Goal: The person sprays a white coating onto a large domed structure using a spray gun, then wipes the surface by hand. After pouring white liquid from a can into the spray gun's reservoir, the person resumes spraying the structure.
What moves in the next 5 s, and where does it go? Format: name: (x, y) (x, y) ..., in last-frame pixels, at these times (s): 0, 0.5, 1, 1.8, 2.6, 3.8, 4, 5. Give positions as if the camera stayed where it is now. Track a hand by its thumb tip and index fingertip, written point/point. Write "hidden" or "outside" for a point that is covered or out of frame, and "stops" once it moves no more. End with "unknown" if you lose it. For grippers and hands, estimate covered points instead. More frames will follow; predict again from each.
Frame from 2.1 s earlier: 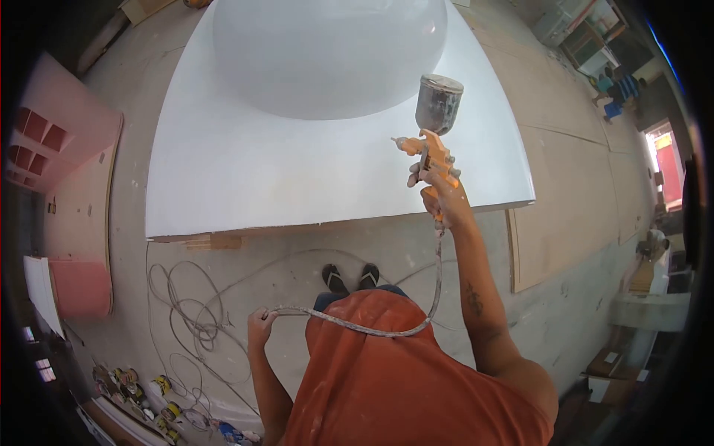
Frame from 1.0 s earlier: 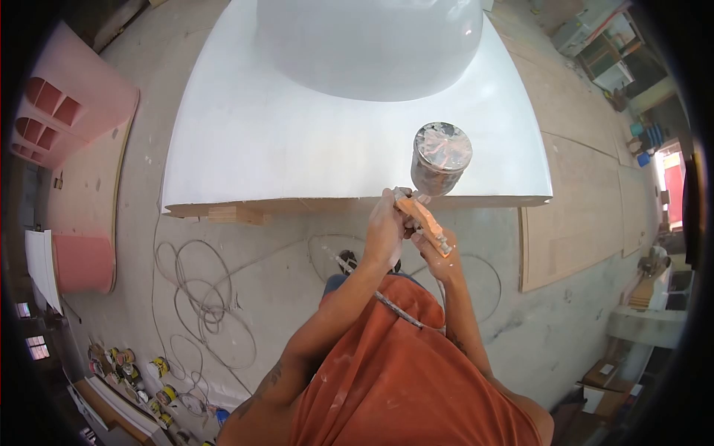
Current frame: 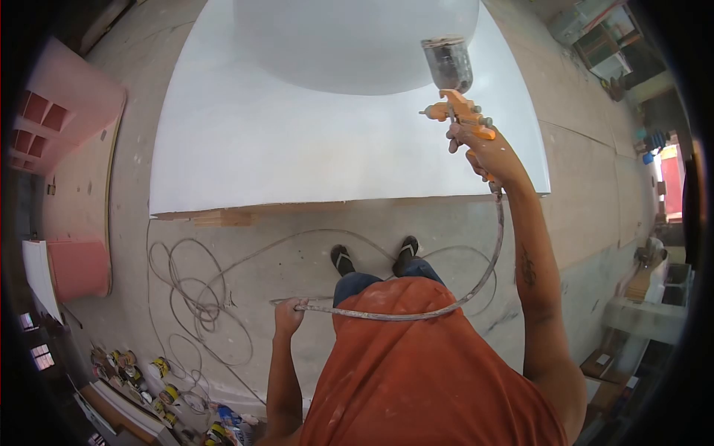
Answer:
orange spray gun with metal cup: (459, 106) (474, 99) (477, 93) (494, 135) (499, 205) (463, 221) (458, 219) (442, 203)
paint-stained air hose: (407, 318) (436, 292) (450, 258) (436, 294) (390, 299) (355, 306) (358, 304) (363, 221)
left hand: (306, 300)/(298, 310) (350, 291)/(340, 303) (386, 283)/(377, 294) (347, 285)/(343, 294) (366, 275)/(362, 276) (348, 310)/(345, 309) (350, 309)/(347, 309) (331, 309)/(332, 313)
right hand: (455, 126)/(456, 141) (469, 114)/(478, 127) (470, 100)/(477, 111) (490, 153)/(485, 150) (488, 215)/(484, 209) (446, 230)/(444, 225) (443, 229)/(441, 223) (427, 216)/(427, 209)

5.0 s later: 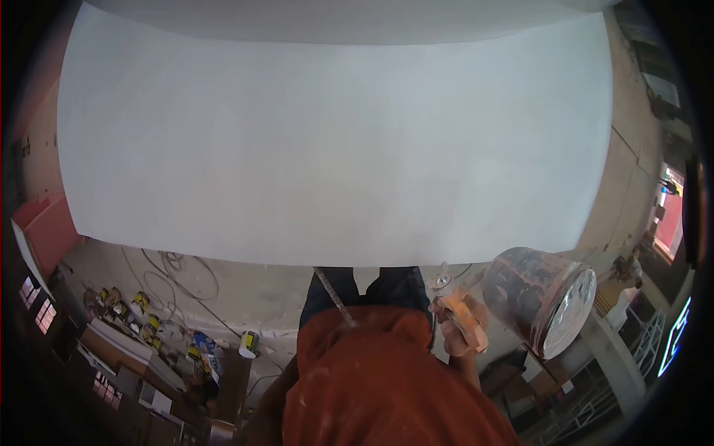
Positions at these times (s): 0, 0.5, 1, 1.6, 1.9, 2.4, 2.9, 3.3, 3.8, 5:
orange spray gun with metal cup: (469, 308) (467, 302) (465, 295) (465, 295) (466, 294) (468, 294) (472, 294) (468, 301) (475, 288) (497, 285)
paint-stained air hose: (337, 299) (336, 306) (333, 299) (338, 300) (338, 301) (345, 313) (341, 306) (348, 317) (360, 303) (406, 322)
left hand: (294, 313)/(297, 313) (326, 216)/(317, 171) (367, 148)/(351, 98) (353, 166)/(335, 121) (330, 187)/(310, 138) (362, 241)/(346, 186) (279, 238)/(238, 204) (332, 269)/(317, 233) (262, 244)/(216, 230) (157, 224)/(135, 232)
right hand: (438, 328)/(443, 301) (444, 326)/(444, 295) (440, 322)/(443, 291) (443, 321)/(447, 290) (444, 321)/(446, 289) (447, 321)/(450, 290) (451, 322)/(452, 292) (448, 326)/(449, 297) (463, 320)/(461, 293) (492, 318)/(496, 278)

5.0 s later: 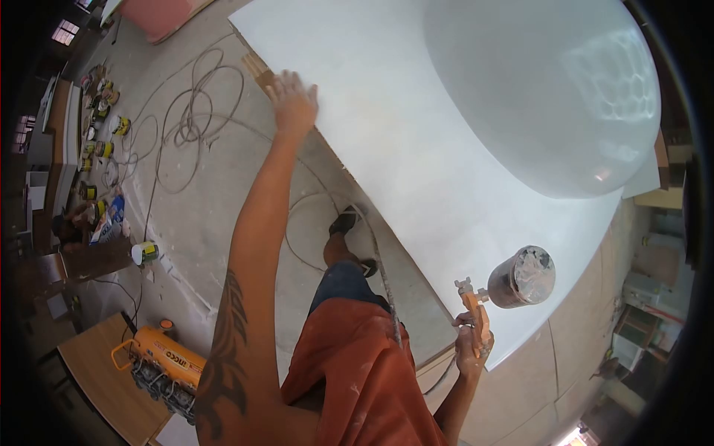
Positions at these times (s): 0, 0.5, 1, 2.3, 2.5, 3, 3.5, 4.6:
orange spray gun with metal cup: (477, 303) (478, 303) (451, 266) (365, 45) (350, 26) (393, 36) (377, 3) outside
paint-stained air hose: (390, 301) (382, 300) (361, 266) (277, 103) (261, 93) (256, 117) (215, 67) (224, 30)
left hand: (312, 88)/(293, 70) (327, 93)/(317, 72) (355, 84)/(360, 62) outside (278, 10)/outside (312, 66)/(330, 48) unknown
right hand: (462, 326)/(475, 304) (462, 327)/(464, 313) (430, 293)/(439, 282) (338, 56)/(359, 66) (325, 38)/(341, 49) (364, 52)/(364, 72) (344, 14)/(342, 24) outside/(292, 3)

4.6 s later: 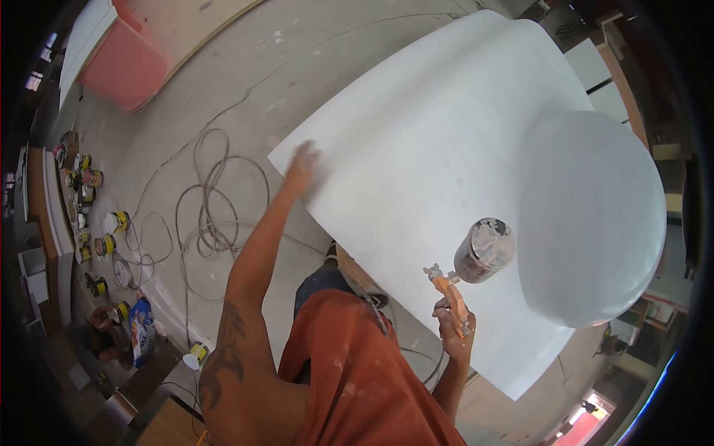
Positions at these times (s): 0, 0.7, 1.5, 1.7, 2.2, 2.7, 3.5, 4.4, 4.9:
orange spray gun with metal cup: (451, 290) (472, 282) (477, 291) (480, 287) (484, 283) (492, 268) (423, 277) (324, 339) (338, 313)
paint-stained air hose: (379, 319) (362, 330) (358, 327) (367, 333) (381, 306) (404, 306) (379, 329) (274, 319) (253, 321)
left hand: (322, 165)/(317, 149) (394, 216)/(404, 191) (455, 178)/(469, 174) (479, 155)/(491, 150) (477, 163)/(490, 156) (399, 141)/(406, 127) (303, 195)/(301, 194) (343, 236)/(355, 223) (379, 217)/(389, 205)
right hand: (437, 311)/(438, 309) (454, 302)/(455, 295) (459, 296)/(456, 300) (461, 291)/(456, 293) (464, 281)/(462, 279) (474, 276)/(475, 271) (414, 287)/(417, 291) (310, 349)/(321, 350) (313, 320)/(317, 322)

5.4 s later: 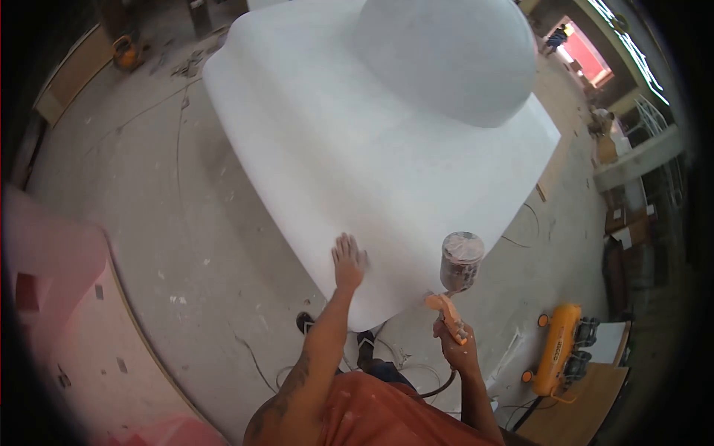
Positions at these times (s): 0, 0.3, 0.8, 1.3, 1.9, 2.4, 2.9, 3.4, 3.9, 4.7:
orange spray gun with metal cup: (448, 306) (403, 299) (356, 195) (324, 154) (323, 199) (337, 268) (362, 318) (369, 335) (369, 325) (335, 217)
paint-stained air hose: (435, 391) (409, 382) (322, 257) (281, 200) (307, 251) (316, 313) (333, 359) (345, 364) (325, 336) (289, 259)
left hand: (362, 253)/(350, 236) (343, 251)/(333, 231) (280, 125)/(270, 114) (296, 139)/(289, 126) (299, 208)/(301, 192) (278, 209)/(284, 205) (282, 220)/(294, 221) (333, 288)/(340, 286) (358, 301)/(356, 283) (320, 119)/(328, 107)
right hand: (436, 328)/(437, 328) (397, 317)/(403, 320) (342, 214)/(342, 215) (305, 169)/(309, 171) (314, 215)/(320, 217) (327, 287)/(331, 288) (352, 336)/(352, 338) (357, 351)/(361, 355) (356, 341)/(357, 344) (312, 232)/(312, 237)

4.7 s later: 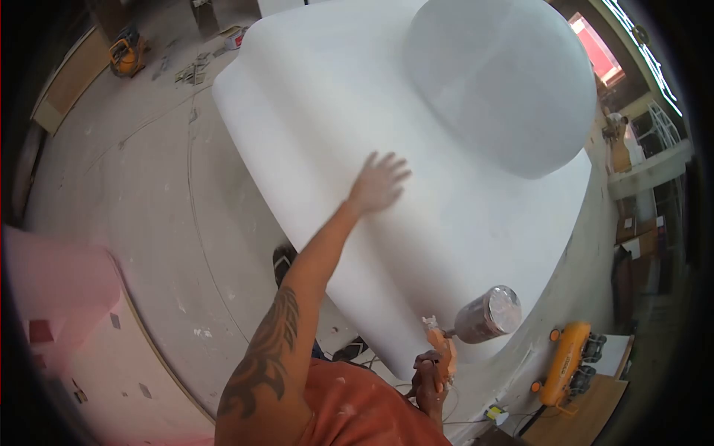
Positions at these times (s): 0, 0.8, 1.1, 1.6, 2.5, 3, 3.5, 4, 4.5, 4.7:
orange spray gun with metal cup: (445, 343) (418, 189) (444, 167) (454, 173) (343, 74) (338, 29) (385, 37) (393, 78) (390, 61) (388, 50)
paint-stained air hose: (402, 388) (344, 227) (360, 208) (379, 214) (300, 100) (270, 42) (279, 58) (280, 83) (307, 65) (303, 58)
left hand: (398, 191)/(408, 175) (370, 73)/(369, 62) (394, 137)/(412, 134) (382, 139)/(402, 135) (293, 32)/(289, 22) (295, 34)/(297, 30) (366, 83)/(385, 86) (395, 69)/(407, 63) (340, 10)/(339, 9) (334, 29)/(338, 19)
right hand: (423, 362)/(420, 362) (397, 192)/(392, 207) (426, 171)/(419, 182) (431, 176)/(434, 182) (320, 75)/(317, 86) (318, 29)/(317, 40) (364, 37)/(359, 51) (367, 74)/(364, 89) (365, 59)/(366, 70) (367, 47)/(366, 61)

